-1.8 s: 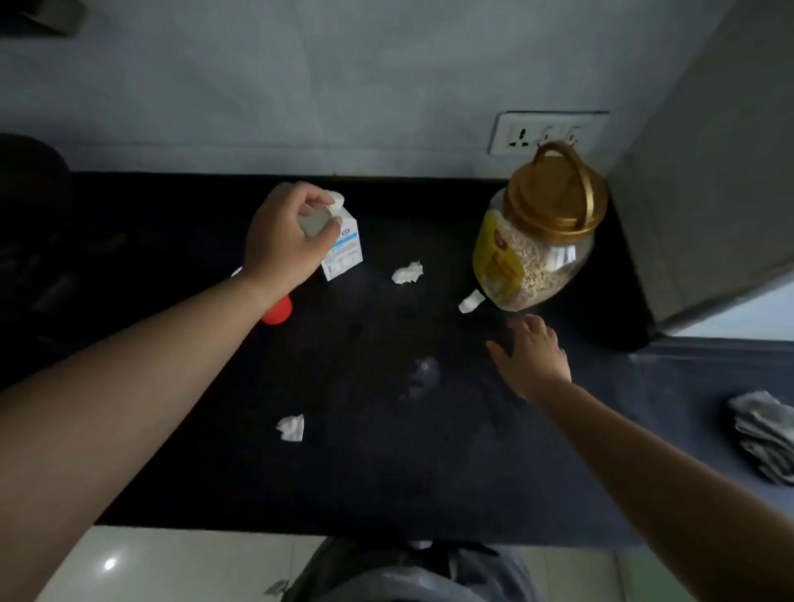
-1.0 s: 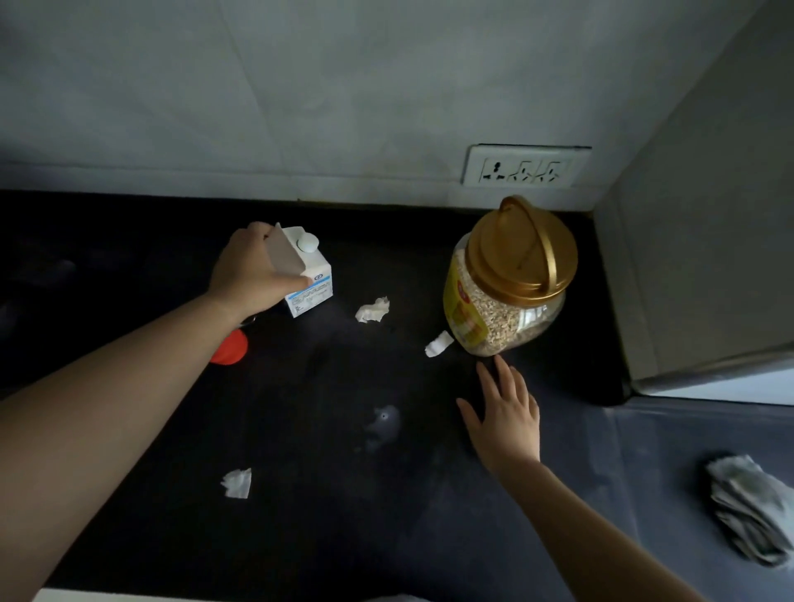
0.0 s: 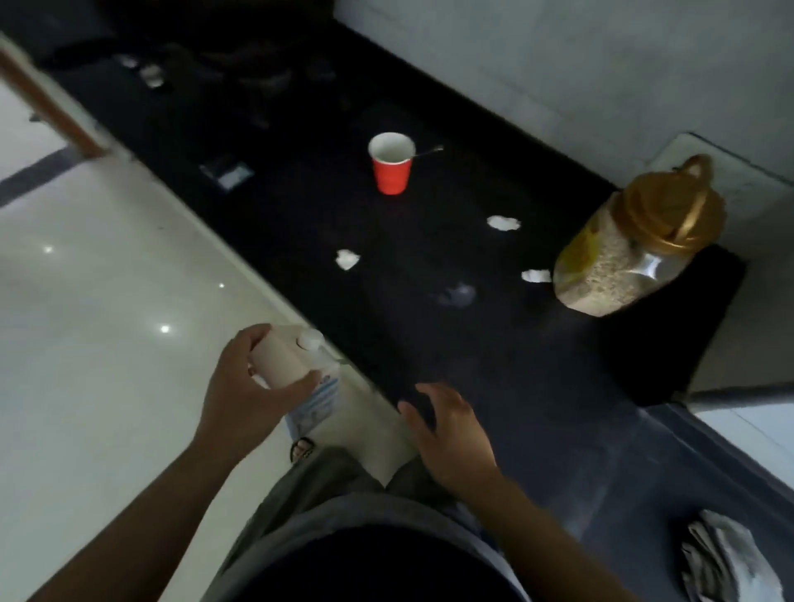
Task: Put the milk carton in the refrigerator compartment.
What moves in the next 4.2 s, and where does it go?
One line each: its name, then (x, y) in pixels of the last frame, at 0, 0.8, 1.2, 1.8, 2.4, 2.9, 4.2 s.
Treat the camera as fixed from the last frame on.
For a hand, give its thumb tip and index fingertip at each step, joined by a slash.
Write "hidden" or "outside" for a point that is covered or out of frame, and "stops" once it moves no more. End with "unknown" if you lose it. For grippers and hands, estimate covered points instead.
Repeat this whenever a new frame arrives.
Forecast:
white and blue milk carton: (301, 379) outside outside outside outside outside outside
left hand: (323, 379)/(279, 328) outside outside outside outside outside outside
right hand: (401, 401)/(415, 379) outside outside outside outside outside outside

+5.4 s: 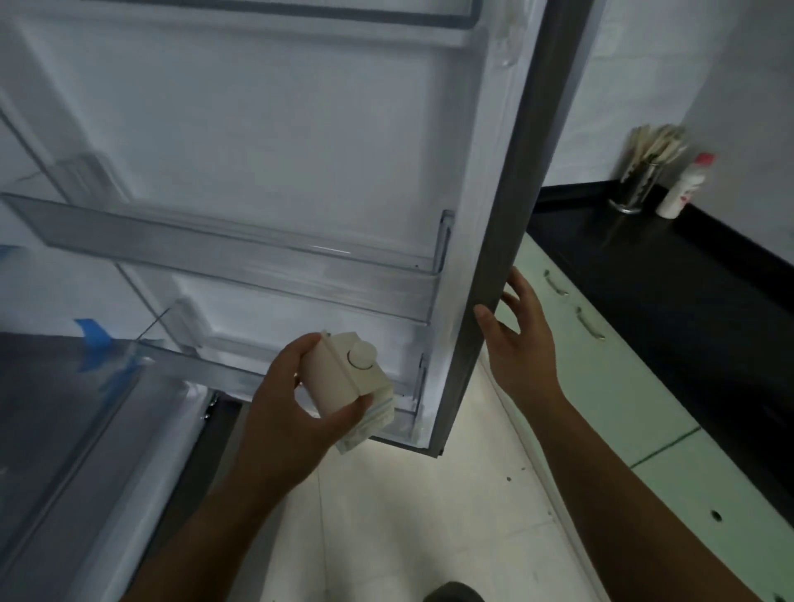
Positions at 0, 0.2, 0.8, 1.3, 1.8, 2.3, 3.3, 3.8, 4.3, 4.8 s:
white and blue milk carton: (350, 389) (361, 376) (301, 422) outside outside outside outside stops
gray upper refrigerator door: (298, 199) (308, 197) (276, 177) stops
left hand: (367, 405)/(327, 336) (392, 384)/(340, 326) (338, 422)/(264, 384) outside outside outside outside (181, 235)/(178, 206) (237, 271)/(230, 228) (183, 348)/(179, 311)
right hand: (479, 305)/(508, 263) (479, 296)/(503, 259) (418, 408)/(412, 365) outside outside outside outside (295, 240)/(304, 221) (362, 281)/(358, 245) (389, 365)/(425, 286)

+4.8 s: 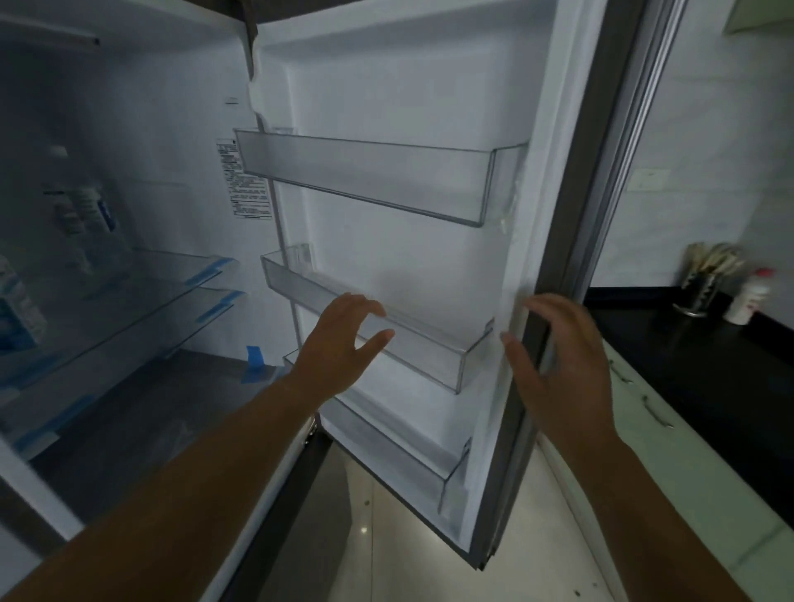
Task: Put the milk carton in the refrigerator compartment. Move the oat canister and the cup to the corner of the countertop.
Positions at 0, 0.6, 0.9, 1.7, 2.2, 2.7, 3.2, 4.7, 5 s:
gray upper refrigerator door: (416, 261) (369, 301) (316, 308) (170, 265) (236, 491) (236, 491) (236, 491) hidden hidden
left hand: (390, 333)/(384, 318) (243, 395)/(248, 348) (20, 460)/(62, 395) outside outside outside unknown
right hand: (507, 332)/(524, 303) (421, 383)/(507, 319) (274, 434)/(353, 364) outside outside/(2, 436) outside unknown

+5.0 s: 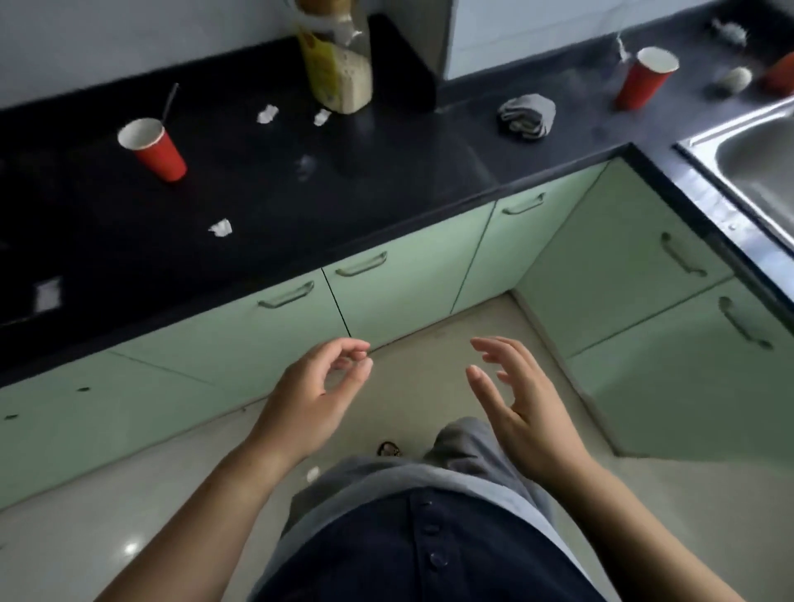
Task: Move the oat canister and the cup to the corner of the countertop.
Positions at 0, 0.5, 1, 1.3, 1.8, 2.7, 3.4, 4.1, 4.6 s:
oat canister with gold lid: (335, 56) (335, 56) (335, 56) (339, 68) (357, 71) (236, 130) (234, 135) (225, 130) (288, 225)
red paper cup: (154, 149) (154, 149) (154, 149) (154, 149) (154, 149) (154, 149) (156, 142) (113, 141) (167, 245)
metal spoon: (167, 108) (167, 108) (167, 108) (167, 108) (167, 108) (167, 108) (154, 100) (71, 69) (110, 165)
left hand: (368, 362)/(373, 350) (286, 192)/(289, 187) (269, 8)/(269, 11) outside outside (110, 71)/(101, 55) (164, 141)/(151, 110) (106, 118)/(92, 98) (150, 222)/(145, 193)
right hand: (472, 370)/(465, 342) (349, 128)/(349, 127) outside outside outside outside (144, 16)/(139, 18) (138, 32)/(105, 14) (207, 130)/(172, 115)

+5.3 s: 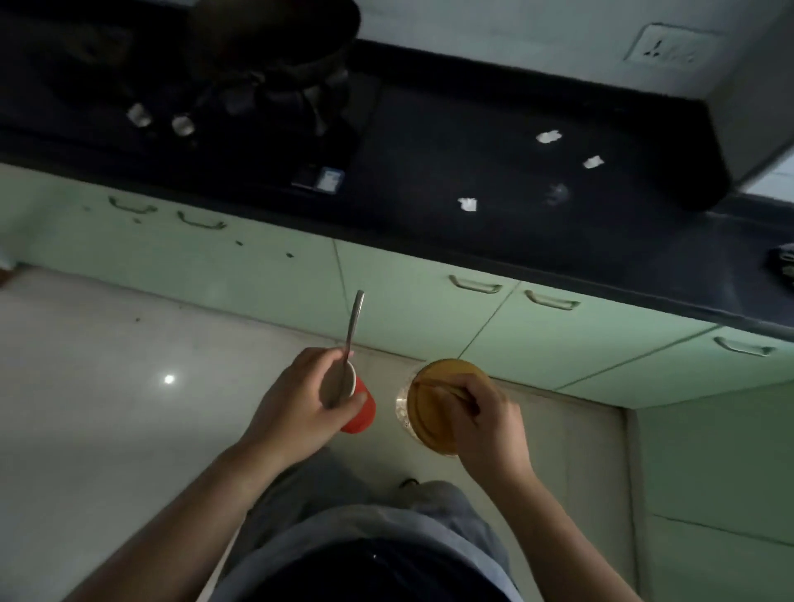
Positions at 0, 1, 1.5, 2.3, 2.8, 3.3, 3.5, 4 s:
oat canister with gold lid: (439, 406) outside outside outside outside outside outside outside
red paper cup: (351, 397) outside outside outside outside outside outside outside
metal spoon: (351, 333) outside outside outside outside outside outside outside
left hand: (364, 391)/(351, 345) outside outside outside outside outside outside outside
right hand: (442, 393)/(437, 390) outside outside outside outside outside outside outside

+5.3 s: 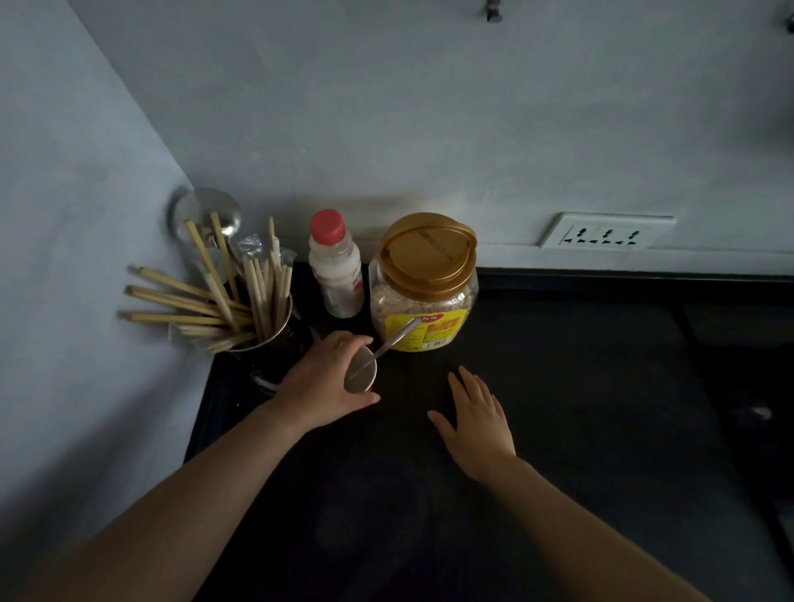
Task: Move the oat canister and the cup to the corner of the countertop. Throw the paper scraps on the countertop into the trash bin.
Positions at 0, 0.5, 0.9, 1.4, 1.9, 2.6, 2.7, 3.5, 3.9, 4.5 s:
metal spoon: (383, 346) (379, 349) (371, 351) (350, 274) (296, 303) hidden hidden hidden hidden hidden
left hand: (380, 396)/(372, 335) (335, 438)/(307, 389) (313, 470)/(303, 423) (313, 468)/(305, 423) (310, 468)/(302, 421) (376, 542)/(378, 514) outside outside outside outside
right hand: (430, 407)/(454, 366) (379, 368)/(388, 352) (372, 348)/(372, 354) (351, 265)/(345, 271) (284, 314)/(290, 320) (493, 540)/(471, 517) outside outside outside outside

